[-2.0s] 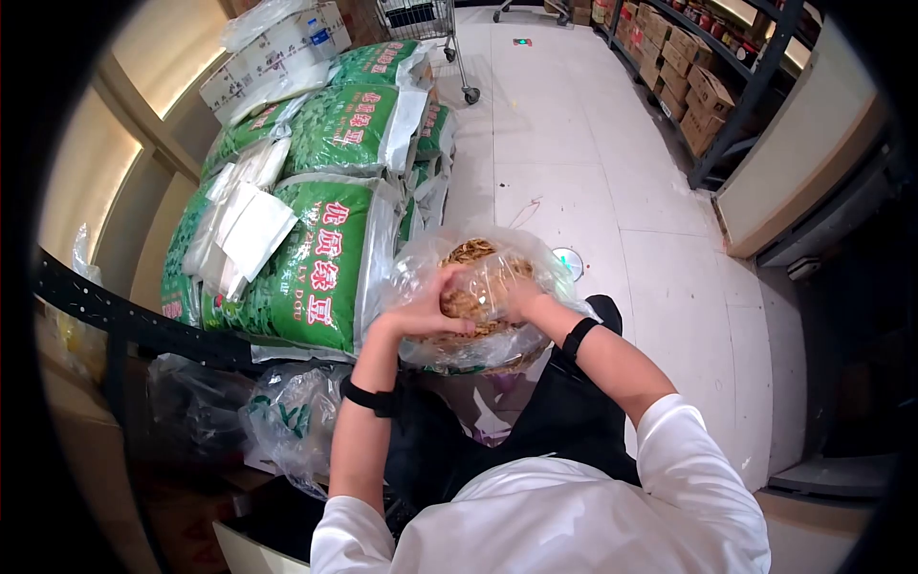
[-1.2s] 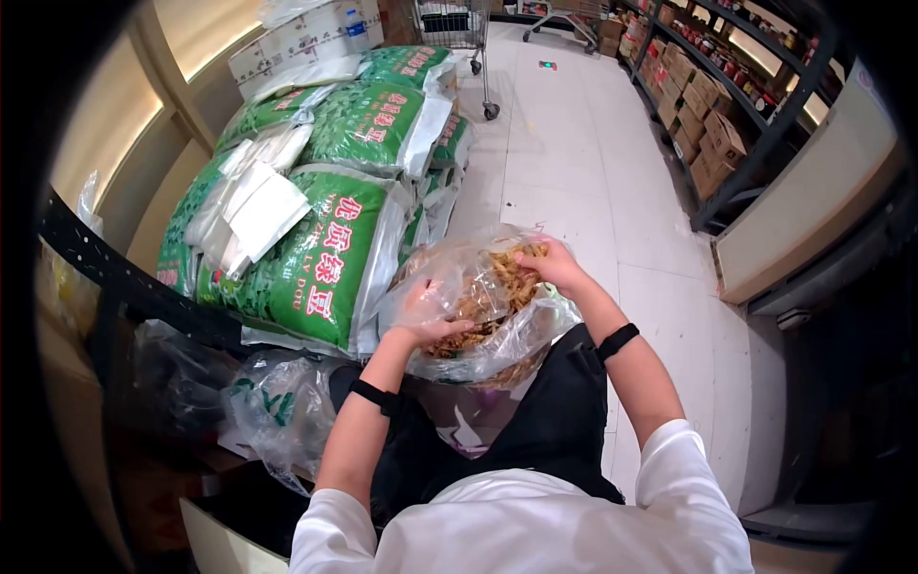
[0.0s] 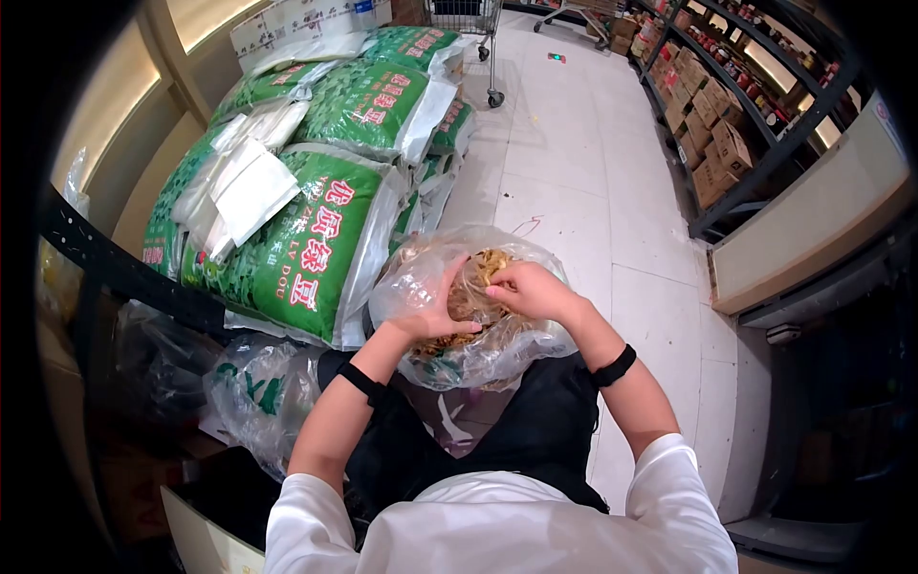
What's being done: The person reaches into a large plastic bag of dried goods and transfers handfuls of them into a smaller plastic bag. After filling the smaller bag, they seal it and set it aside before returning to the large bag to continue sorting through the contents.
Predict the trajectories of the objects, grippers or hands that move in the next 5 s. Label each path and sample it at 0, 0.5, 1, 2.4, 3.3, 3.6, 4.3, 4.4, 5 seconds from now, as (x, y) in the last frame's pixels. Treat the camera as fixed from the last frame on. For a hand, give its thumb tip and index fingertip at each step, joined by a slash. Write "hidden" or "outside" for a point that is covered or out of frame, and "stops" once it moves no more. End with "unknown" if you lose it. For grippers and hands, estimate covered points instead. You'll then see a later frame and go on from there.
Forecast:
small clear plastic zip bag: (473, 304) (475, 306) (474, 298) (473, 289) (474, 300) (473, 299) (487, 293) (489, 291) (489, 302)
left hand: (477, 324)/(466, 252) (484, 327)/(477, 256) (481, 317)/(468, 251) (476, 314)/(457, 242) (471, 335)/(465, 249) (473, 337)/(465, 251) (481, 329)/(470, 247) (481, 327)/(468, 246) (499, 333)/(495, 257)
right hand: (489, 286)/(494, 284) (484, 294)/(487, 289) (497, 274)/(507, 262) (514, 263)/(500, 256) (501, 275)/(503, 272) (499, 290)/(501, 296) (524, 231)/(516, 240) (552, 212)/(536, 233) (516, 241)/(502, 250)

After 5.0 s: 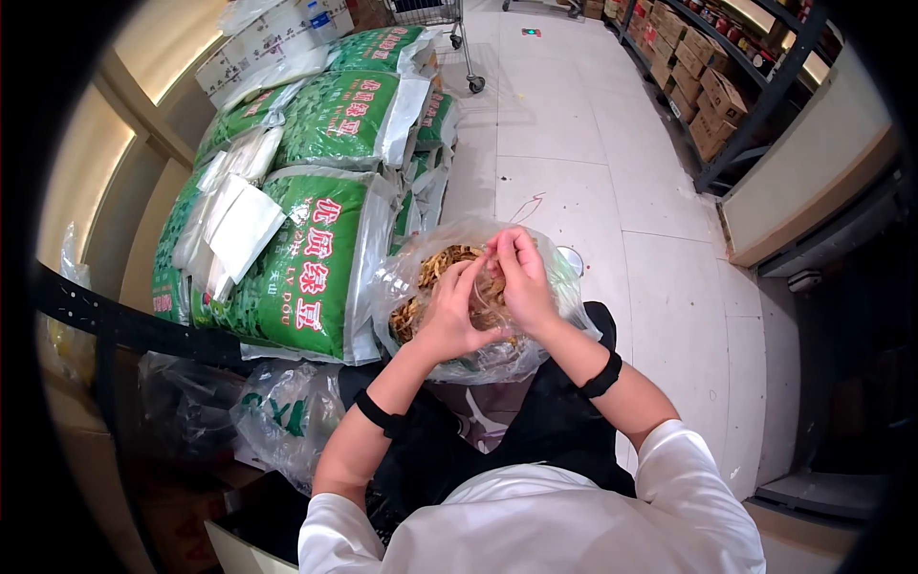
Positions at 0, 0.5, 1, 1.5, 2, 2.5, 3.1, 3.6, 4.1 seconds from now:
small clear plastic zip bag: (486, 298) (484, 298) (484, 305) (483, 300) (483, 309) (475, 314) (472, 304) (471, 314) (449, 291)
left hand: (504, 327)/(486, 251) (492, 320)/(469, 244) (494, 329)/(476, 252) (493, 328)/(469, 246) (496, 337)/(482, 251) (471, 345)/(486, 262) (462, 336)/(476, 259) (473, 337)/(477, 275) (462, 303)/(460, 255)
right hand: (503, 232)/(491, 243) (501, 262)/(498, 243) (488, 282)/(491, 275) (493, 273)/(498, 267) (494, 291)/(487, 278) (499, 304)/(479, 299) (499, 295)/(481, 277) (481, 307)/(476, 285) (477, 284)/(478, 268)

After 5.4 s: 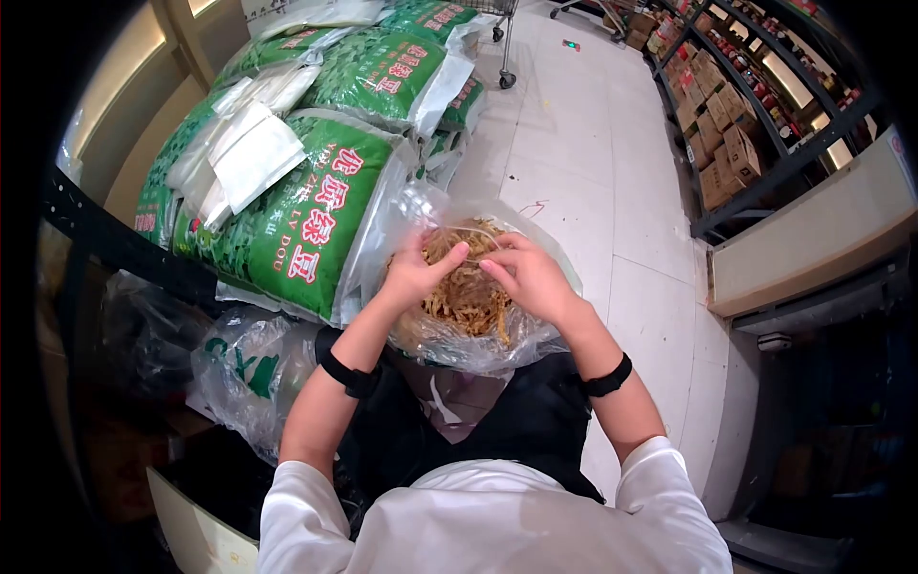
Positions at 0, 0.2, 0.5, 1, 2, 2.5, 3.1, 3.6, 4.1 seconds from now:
small clear plastic zip bag: (462, 268) (462, 271) (458, 270) (459, 271) (453, 285) (478, 247) (481, 253) (485, 272) (475, 263)
handful of dried yellow-brown strips: hidden hidden hidden (485, 297) (537, 256) (555, 213) (505, 237) (494, 264) (497, 255)
left hand: (465, 250)/(440, 205) (465, 246)/(441, 212) (431, 225)/(415, 221) (427, 231)/(413, 233) (439, 301)/(433, 246) (495, 260)/(459, 216) (495, 270)/(466, 223) (492, 294)/(491, 230) (478, 279)/(474, 219)
right hand: (486, 263)/(487, 262) (486, 262)/(488, 251) (496, 286)/(510, 269) (470, 318)/(494, 289) (523, 252)/(540, 243) (566, 204)/(572, 198) (507, 252)/(519, 231) (501, 297)/(496, 272) (501, 276)/(508, 239)

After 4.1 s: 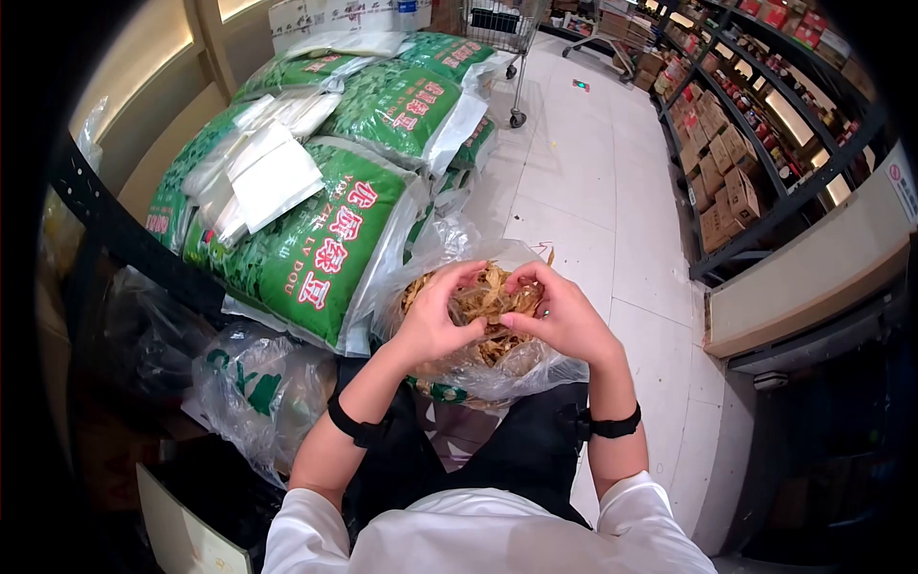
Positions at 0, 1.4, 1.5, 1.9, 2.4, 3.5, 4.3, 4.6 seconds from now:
small clear plastic zip bag: (480, 304) (472, 304) (471, 305) (474, 308) (473, 317) (475, 332) (465, 334) (460, 332)
left hand: (482, 320)/(482, 263) (467, 310)/(469, 278) (469, 311)/(471, 278) (457, 303)/(469, 279) (443, 288)/(443, 272) (468, 325)/(485, 281) (457, 303)/(467, 289) (442, 311)/(456, 294)
right hand: (505, 318)/(513, 284) (509, 294)/(508, 254) (497, 302)/(491, 261) (517, 298)/(536, 257) (520, 307)/(524, 295) (488, 320)/(489, 302) (479, 328)/(481, 311) (485, 326)/(486, 311)

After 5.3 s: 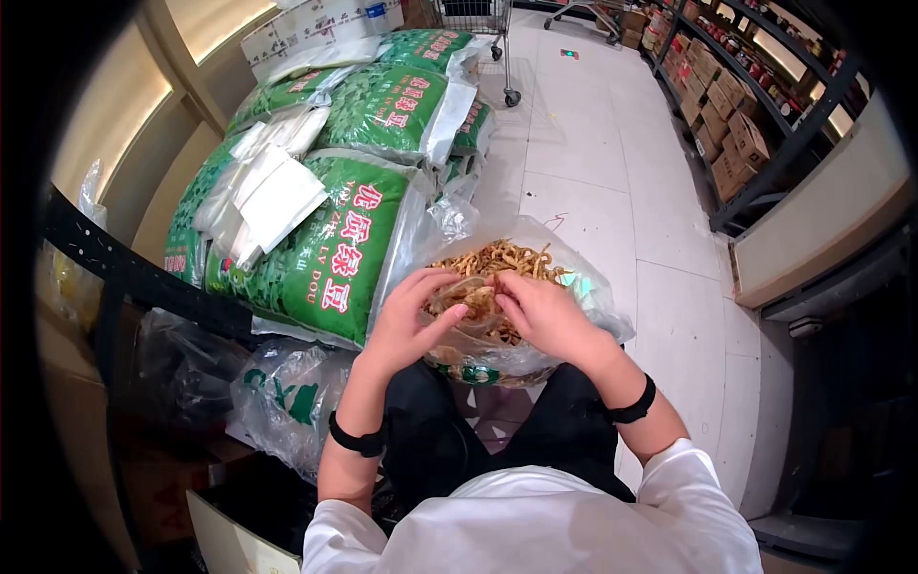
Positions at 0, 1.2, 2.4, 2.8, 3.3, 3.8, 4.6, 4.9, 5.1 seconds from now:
small clear plastic zip bag: (472, 311) (480, 305) (474, 306) (476, 315) (478, 318) (478, 316) (483, 317) (487, 310) (492, 310)
left hand: (459, 305)/(458, 274) (476, 327)/(456, 301) (477, 329)/(458, 302) (473, 325)/(460, 306) (466, 317)/(461, 309) (468, 319)/(461, 309) (479, 320)/(470, 310) stops
right hand: (501, 297)/(500, 284) (512, 269)/(510, 266) (489, 294)/(495, 282) (487, 305)/(492, 294) (498, 304)/(502, 293) (504, 290)/(509, 278) (496, 298)/(499, 292) (499, 296)/(498, 276) (515, 292)/(511, 282)

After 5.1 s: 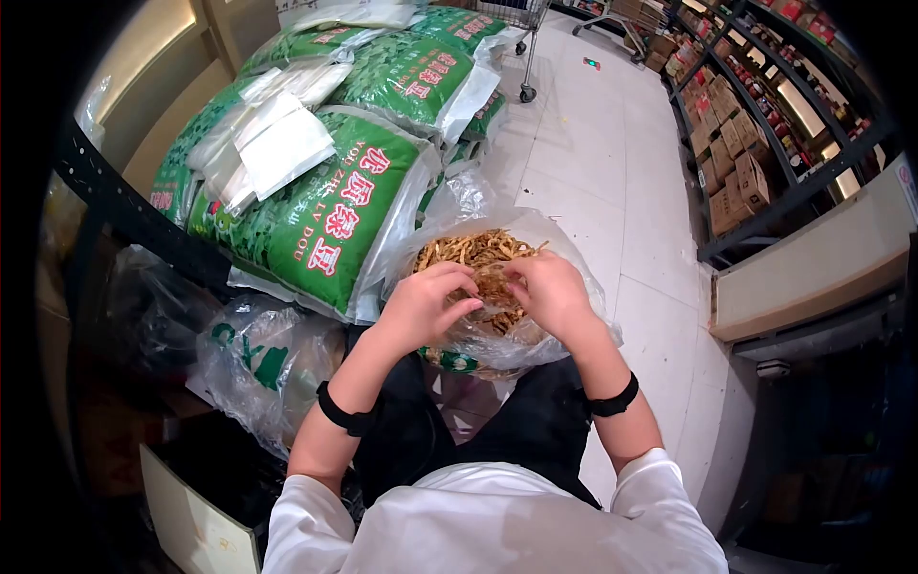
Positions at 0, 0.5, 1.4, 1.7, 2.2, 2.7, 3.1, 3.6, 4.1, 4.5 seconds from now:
small clear plastic zip bag: (491, 297) (488, 314) (491, 309) (489, 318) (487, 317) (488, 317) (491, 313) (481, 309) stops
left hand: (476, 302)/(469, 289) (480, 324)/(475, 313) (461, 305)/(459, 308) (463, 311)/(459, 310) (469, 321)/(461, 312) (477, 331)/(467, 304) unknown
right hand: (515, 283)/(513, 272) (507, 303)/(506, 295) (524, 302)/(529, 294) (511, 305)/(508, 292) (502, 306)/(498, 295) (504, 302)/(503, 293) (501, 298)/(501, 290) (497, 293)/(497, 287) (493, 291)/(495, 284) (490, 294)/(485, 284)

